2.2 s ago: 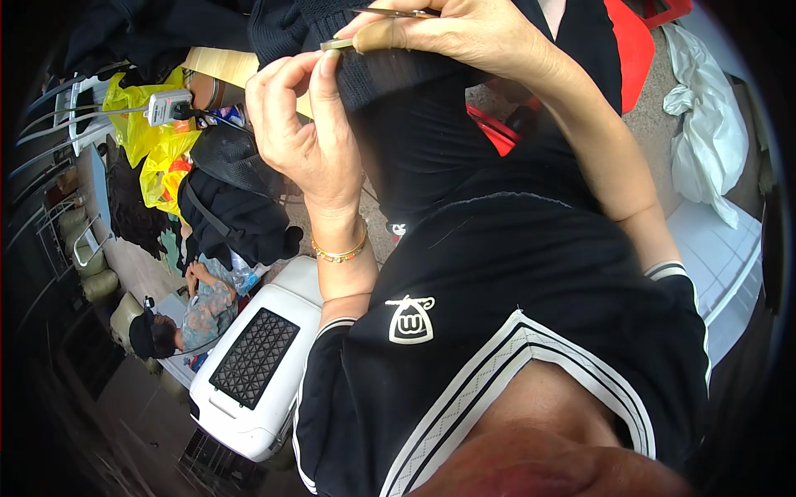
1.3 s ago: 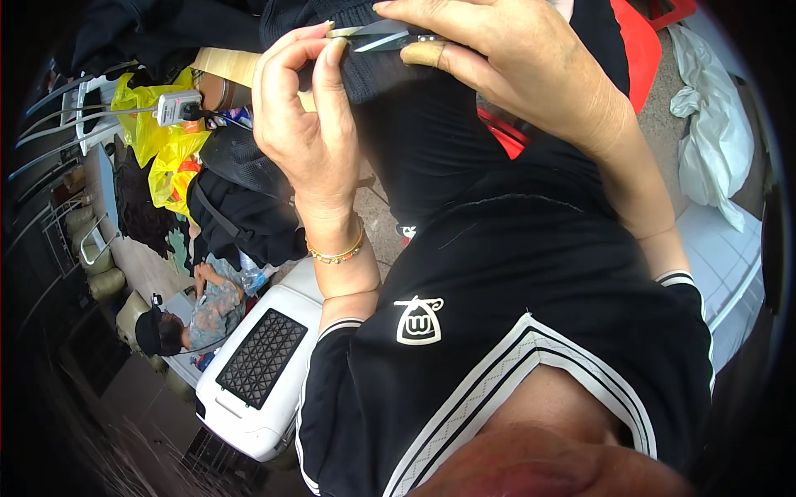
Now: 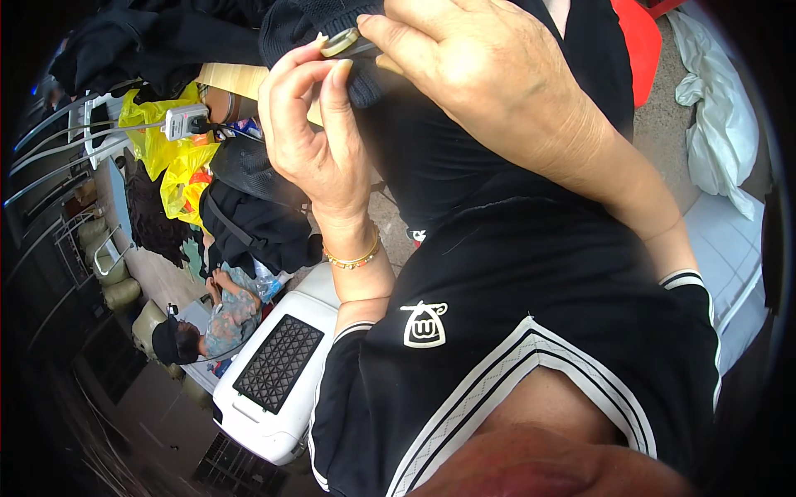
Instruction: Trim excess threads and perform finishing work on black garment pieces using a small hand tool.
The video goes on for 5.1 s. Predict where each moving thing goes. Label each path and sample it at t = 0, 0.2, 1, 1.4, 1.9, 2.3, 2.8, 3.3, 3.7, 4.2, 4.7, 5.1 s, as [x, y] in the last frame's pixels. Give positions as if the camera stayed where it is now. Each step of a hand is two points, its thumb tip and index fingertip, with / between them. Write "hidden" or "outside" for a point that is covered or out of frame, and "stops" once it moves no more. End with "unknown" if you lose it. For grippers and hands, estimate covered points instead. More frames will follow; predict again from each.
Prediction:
small black thread snips: [368, 47] [368, 53] [450, 86] hidden [568, 149] [595, 158] [617, 129] [620, 123] [630, 118] [710, 115] [707, 91] [710, 97]
black knit buttoned cardigan: [348, 43] [348, 46] [403, 13] outside [435, 110] [474, 143] [440, 125] [442, 126] [438, 114] [461, 73] [490, 25] [505, 30]
left hand: [334, 65]/[325, 59] [340, 69]/[330, 63] [277, 54]/[272, 44] [152, 97]/[146, 79] [243, 128]/[247, 105] [463, 174]/[487, 154] [222, 188]/[234, 172] [401, 154]/[404, 141] [231, 191]/[256, 167] [255, 99]/[253, 74] [256, 9]/[283, 11] [244, 21]/[268, 25]
right hand: [405, 62]/[395, 26] [407, 66]/[397, 36] [437, 93]/[409, 18] [663, 13]/outside [558, 151]/[540, 144] [565, 170]/[552, 152] [587, 143]/[576, 126] [589, 133]/[579, 116] [600, 130]/[590, 112] [686, 106]/[668, 78] [696, 73]/[690, 93] [696, 83]/[687, 89]

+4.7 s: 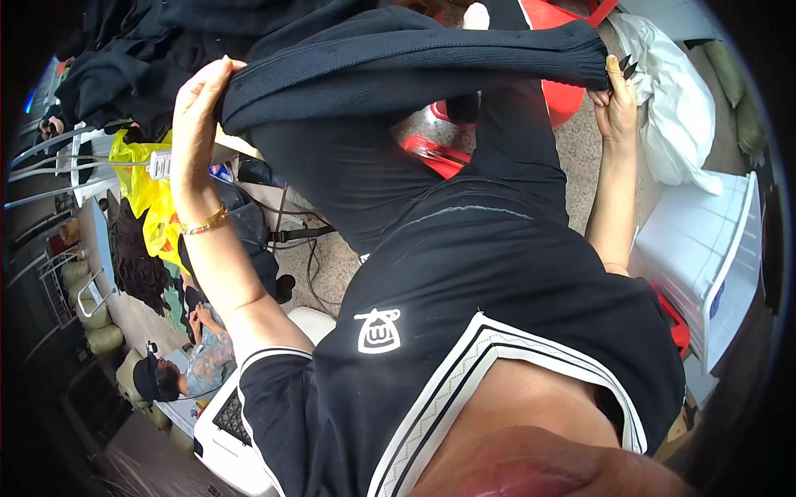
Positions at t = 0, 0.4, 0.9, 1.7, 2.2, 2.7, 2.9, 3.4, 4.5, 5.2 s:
small black thread snips: [626, 68] [630, 74] [628, 78] [550, 40] hidden hidden hidden [631, 62] [591, 69] [579, 40]
black knit buttoned cardigan: [398, 62] [405, 68] [427, 72] [370, 70] [550, 32] outside [662, 38] [457, 32] hidden hidden
black knit buttoned cardigan: hidden hidden hidden hidden hidden hidden hidden hidden outside [237, 17]
left hand: [222, 67]/[242, 68] [213, 76]/[232, 80] [206, 97]/[223, 97] [244, 78]/[233, 71] [440, 12]/outside unknown
right hand: [612, 56]/[608, 77] [614, 66]/[606, 75] [614, 67]/[604, 76] [519, 41]/[514, 6] [570, 37]/outside unknown

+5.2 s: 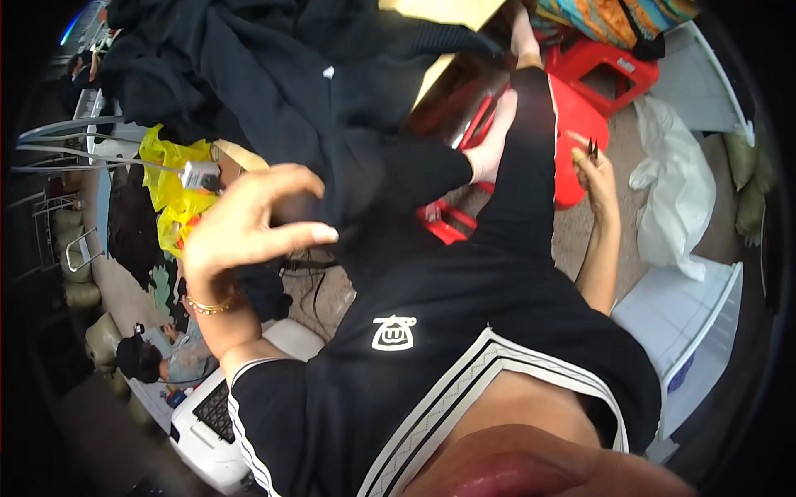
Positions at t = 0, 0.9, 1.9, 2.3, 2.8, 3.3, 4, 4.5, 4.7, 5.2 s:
small black thread snips: [593, 150] [469, 50] hidden hidden hidden hidden hidden [347, 158] [327, 173] [319, 177]
black knit buttoned cardigan: [311, 106] [325, 100] [388, 307] [400, 124] [423, 123] [420, 124] [347, 186] [333, 191] [336, 194] [331, 197]
left hand: [318, 246]/[308, 202] [315, 148]/[313, 133] [88, 169]/[81, 150] [216, 123]/[208, 99] [294, 177]/[299, 157] [267, 166]/[269, 151] [289, 215]/[275, 202] [308, 205]/[297, 186] [310, 207]/[303, 191] [312, 212]/[293, 203]
right hand: [572, 148]/[567, 132] [452, 55]/[461, 38] [701, 144]/[690, 117] [598, 122]/[588, 109] [626, 124]/[614, 114] [648, 130]/[644, 139] [500, 121]/[486, 95] [361, 167]/[333, 154] [342, 180]/[312, 163] [334, 186]/[304, 168]

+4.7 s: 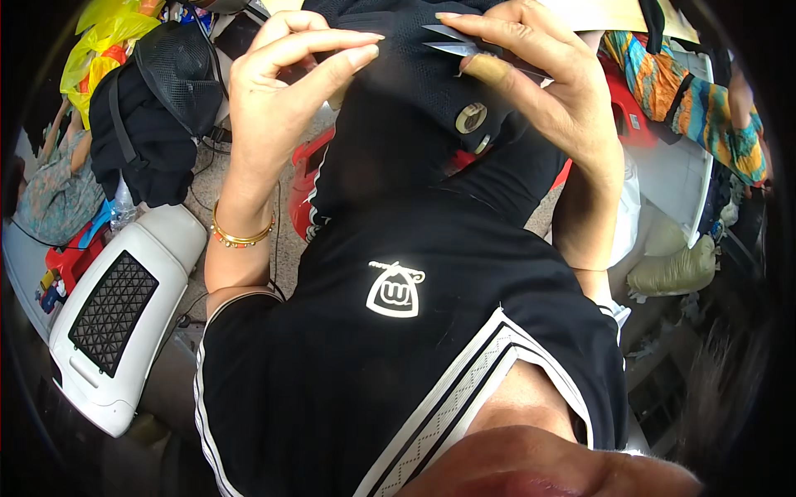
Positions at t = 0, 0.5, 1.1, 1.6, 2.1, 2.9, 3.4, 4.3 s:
small black thread snips: [463, 42] [446, 37] [437, 44] [411, 34] [398, 30] [384, 31] [423, 67] [478, 129]
black knit buttoned cardigan: [417, 68] [412, 67] [404, 65] [411, 63] [414, 67] [417, 64] [438, 81] [417, 77]
left hand: [357, 62]/[365, 35] [357, 71]/[340, 42] [325, 48]/[334, 40] [337, 43]/[343, 26] [332, 41]/[340, 30] [327, 39]/[337, 28] [322, 29]/[327, 21] [414, 132]/[413, 128]
right hand: [473, 65]/[453, 15] [456, 63]/[435, 11] [450, 67]/[426, 18] [425, 52]/[400, 6] [422, 45]/[387, 9] [405, 45]/[374, 7] [465, 19]/outside [472, 141]/[493, 104]

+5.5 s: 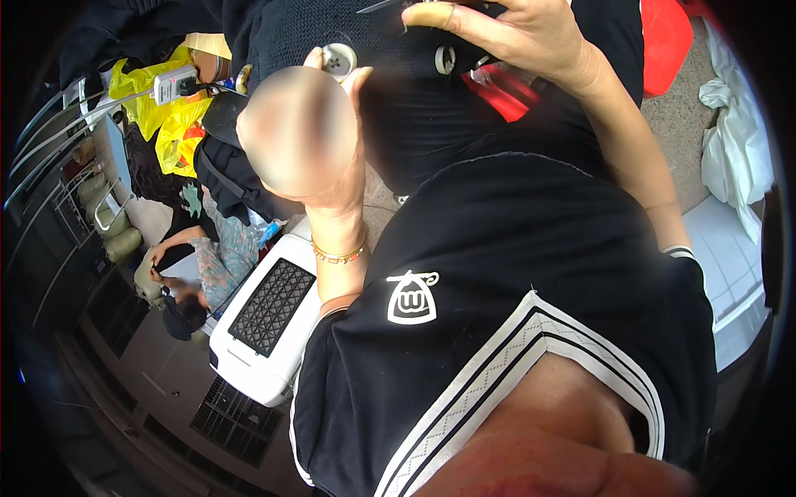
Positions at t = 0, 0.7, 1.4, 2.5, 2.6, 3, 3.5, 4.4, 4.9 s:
small black thread snips: [392, 4] [364, 67] [359, 56] [347, 58] [347, 57] [344, 60] [374, 22] [427, 60] [386, 90]
black knit buttoned cardigan: [342, 35] [311, 52] [306, 47] [302, 41] [303, 41] [307, 39] [322, 56] [334, 67] [326, 75]
left hand: [355, 77]/[316, 56] [310, 76]/[300, 57] [311, 75]/[300, 57] [310, 72]/[302, 59] [309, 72]/[302, 59] [301, 74]/[304, 62] [210, 101]/[216, 95] [379, 109]/[336, 109] [373, 117]/[355, 112]
right hand: [415, 14]/outside [397, 71]/[348, 37] [391, 65]/[350, 25] [377, 68]/[341, 29] [379, 70]/[341, 31] [370, 70]/[336, 34] [398, 40]/[354, 1] [437, 73]/[400, 35] [405, 90]/[368, 67]

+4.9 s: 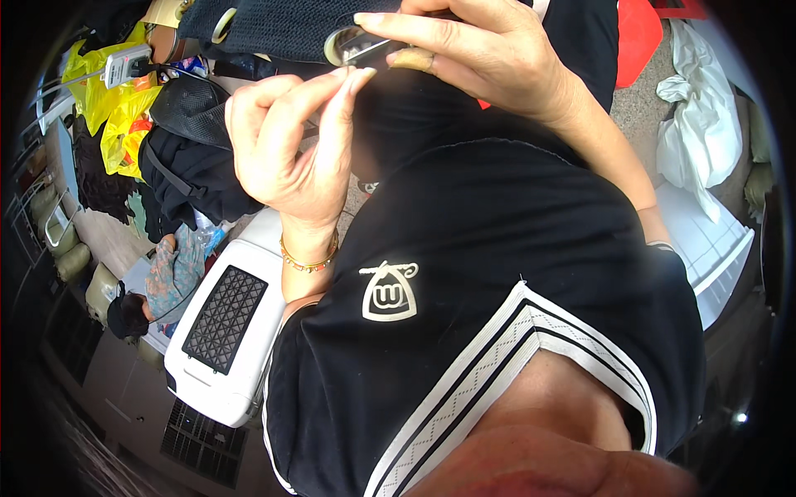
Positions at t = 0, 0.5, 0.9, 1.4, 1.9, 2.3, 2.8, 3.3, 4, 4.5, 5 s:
small black thread snips: [383, 45] [437, 14] [412, 51] [443, 29] [477, 43] [470, 38] [420, 54] [394, 57] [409, 41] [394, 56] [385, 60]
black knit buttoned cardigan: [311, 27] [316, 19] [307, 24] [313, 24] [313, 10] [332, 18] [325, 35] [320, 35] [318, 38] stops
left hand: [358, 80]/[342, 69] [334, 76]/[304, 55] [320, 77]/[311, 65] [284, 78]/[274, 74] [363, 56]/[336, 17] [371, 65]/[354, 47] [343, 75]/[328, 66] [339, 81]/[330, 75] [338, 81]/[330, 75] [342, 84]/[334, 78] [346, 84]/[339, 81]
right hand: [400, 50]/[374, 11] [409, 37]/outside [393, 16]/outside [416, 1]/outside [425, 28]/[421, 17] [434, 46]/[426, 3] [431, 73]/[410, 30] [417, 69]/[393, 27] [421, 55]/[399, 20] [419, 58]/[391, 30] [408, 59]/[378, 37]

